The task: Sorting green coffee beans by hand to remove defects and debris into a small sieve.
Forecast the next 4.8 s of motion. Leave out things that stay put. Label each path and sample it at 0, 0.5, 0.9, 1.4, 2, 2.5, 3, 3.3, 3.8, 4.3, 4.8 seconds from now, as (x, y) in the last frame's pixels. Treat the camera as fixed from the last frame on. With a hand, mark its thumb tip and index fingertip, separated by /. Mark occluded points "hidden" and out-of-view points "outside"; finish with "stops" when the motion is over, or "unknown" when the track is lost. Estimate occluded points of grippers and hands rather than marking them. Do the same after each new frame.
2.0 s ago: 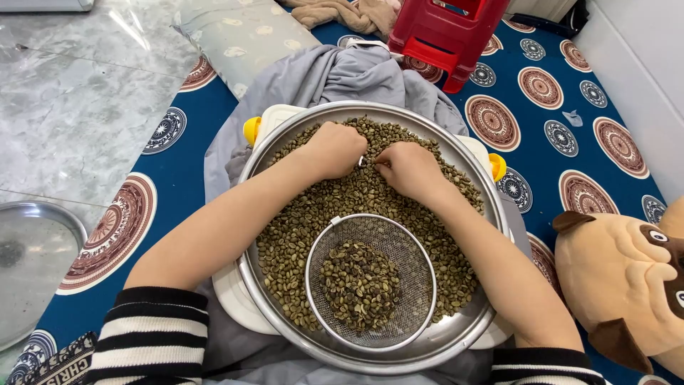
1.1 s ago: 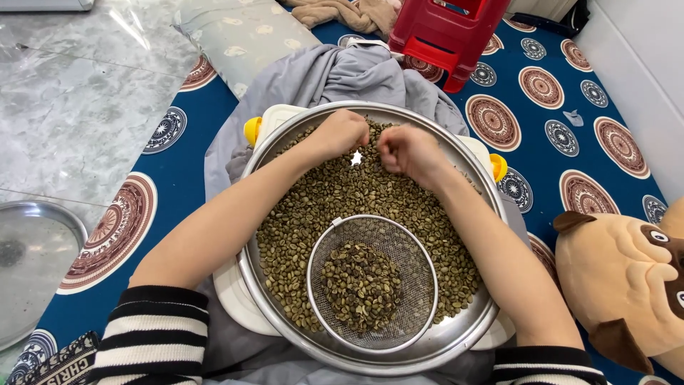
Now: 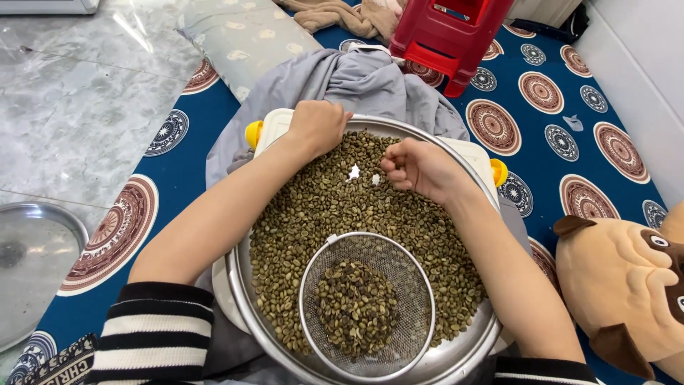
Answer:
left hand: (347, 111)/(328, 122) (354, 126)/(346, 132) (336, 172)/(337, 177) (340, 167)/(338, 171) (351, 135)/(351, 141) (347, 145)/(346, 146) (342, 137)/(343, 138) (339, 143)/(339, 141) (346, 141)/(336, 137) (353, 141)/(355, 142) (347, 147)/(351, 147)
right hand: (392, 149)/(389, 156) (371, 166)/(365, 163) (389, 165)/(383, 161) (381, 166)/(376, 164) (393, 137)/(388, 142) (388, 145)/(384, 143) (379, 158)/(375, 155) (371, 137)/(370, 134) (360, 141)/(362, 144) (407, 123)/(406, 118) (395, 146)/(387, 146)

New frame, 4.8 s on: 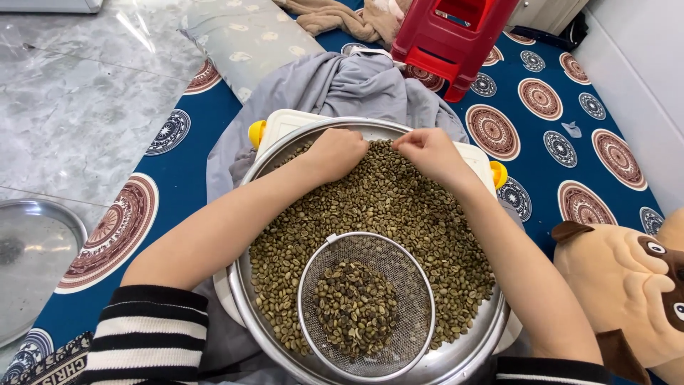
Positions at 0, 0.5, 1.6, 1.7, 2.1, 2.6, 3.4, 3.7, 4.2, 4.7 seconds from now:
left hand: (354, 148)/(357, 147) (352, 131)/(353, 134) (352, 176)/(353, 176) (351, 177)/(352, 177) (348, 178)/(350, 177) (352, 178)/(350, 173) (354, 129)/(348, 135) (352, 150)/(350, 154) (362, 177)/(364, 178) (367, 181)/(364, 174)
right hand: (402, 147)/(395, 147) (375, 205)/(371, 201) (369, 198)/(365, 195) (371, 200)/(370, 192) (416, 145)/(408, 148) (373, 194)/(364, 184) (414, 155)/(407, 151) (379, 179)/(373, 176) (383, 182)/(379, 179) (379, 193)/(377, 189)

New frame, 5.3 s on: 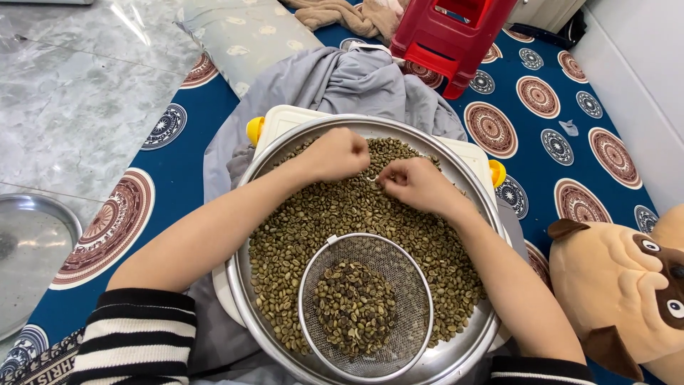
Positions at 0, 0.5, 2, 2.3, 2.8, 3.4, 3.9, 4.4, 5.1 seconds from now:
left hand: (362, 156)/(362, 167) (356, 168)/(354, 170) (366, 153)/(353, 153) (358, 126)/(353, 133) (356, 175)/(357, 174) (360, 182)/(355, 181) (362, 140)/(357, 152) (357, 162)/(357, 171) (347, 165)/(343, 171)
right hand: (388, 187)/(380, 185) (376, 173)/(374, 171) (383, 165)/(375, 163) (380, 148)/(374, 143) (370, 156)/(365, 154) (396, 146)/(388, 146) (374, 166)/(370, 163) (373, 166)/(375, 163) (372, 167)/(364, 161)

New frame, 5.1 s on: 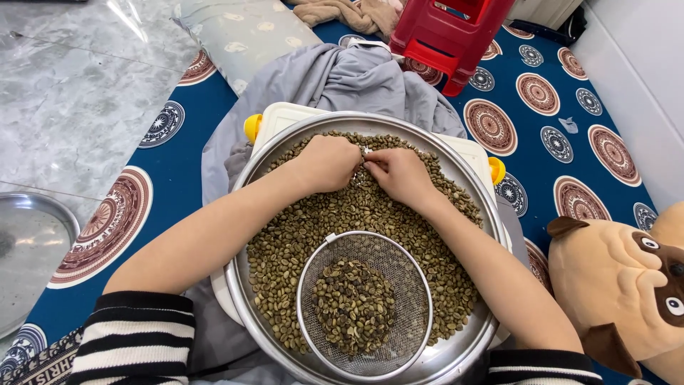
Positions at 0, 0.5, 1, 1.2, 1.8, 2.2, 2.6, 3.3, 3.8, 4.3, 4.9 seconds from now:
left hand: (347, 162)/(343, 168) (348, 162)/(339, 172) (354, 164)/(348, 168) (355, 160)/(348, 163) (350, 145)/(356, 153) (349, 166)/(349, 167) (355, 159)/(352, 163) (352, 142)/(351, 153) (352, 161)/(354, 162) (346, 173)/(346, 172) (348, 174)/(341, 177)
right hand: (372, 164)/(364, 158) (372, 171)/(379, 170) (389, 138)/(385, 144) (413, 128)/(406, 133) (372, 174)/(363, 168) (371, 176)/(371, 170) (379, 164)/(368, 168) (360, 179)/(357, 173) (376, 165)/(372, 161) (370, 180)/(367, 175) (371, 175)/(370, 174)

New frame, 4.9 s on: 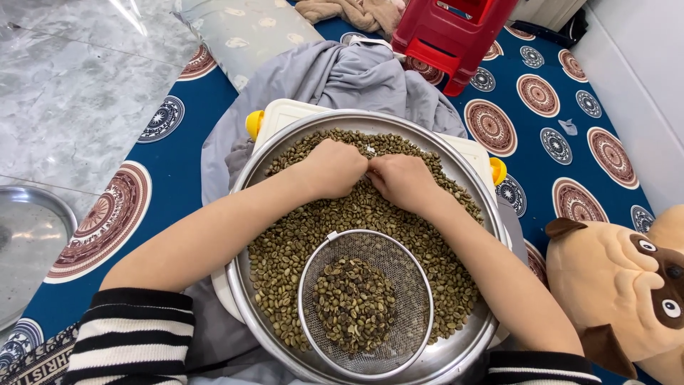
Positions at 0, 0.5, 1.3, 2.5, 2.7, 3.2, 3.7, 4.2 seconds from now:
left hand: (350, 171)/(343, 175) (363, 152)/(356, 158) (369, 132)/(357, 155) (370, 125)/(361, 155) (371, 121)/(354, 147) (359, 147)/(361, 152) (359, 151)/(361, 155) (354, 153)/(356, 160)
right hand: (373, 173)/(372, 172) (372, 172)/(377, 170) (371, 152)/(367, 146) (365, 153)/(361, 150) (378, 150)/(374, 145) (380, 157)/(373, 149) (377, 154)/(376, 151) (406, 133)/(394, 131)

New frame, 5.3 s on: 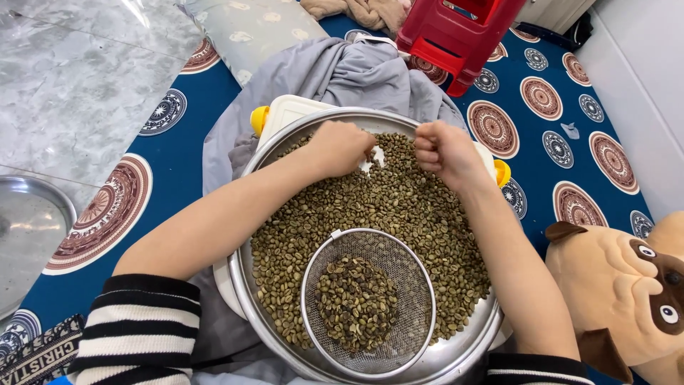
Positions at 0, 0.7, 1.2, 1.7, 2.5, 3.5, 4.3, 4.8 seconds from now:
left hand: (365, 152)/(364, 152) (364, 162)/(361, 162) (375, 147)/(369, 151) (364, 137)/(363, 146) (375, 134)/(386, 139) (353, 170)/(349, 176) (370, 152)/(362, 158) (372, 142)/(377, 155)
right hand: (422, 128)/(424, 135) (383, 177)/(377, 169) (414, 142)/(407, 142) (381, 169)/(374, 167) (410, 156)/(406, 154) (395, 165)/(393, 166) (392, 176)/(391, 175) (400, 151)/(395, 157)

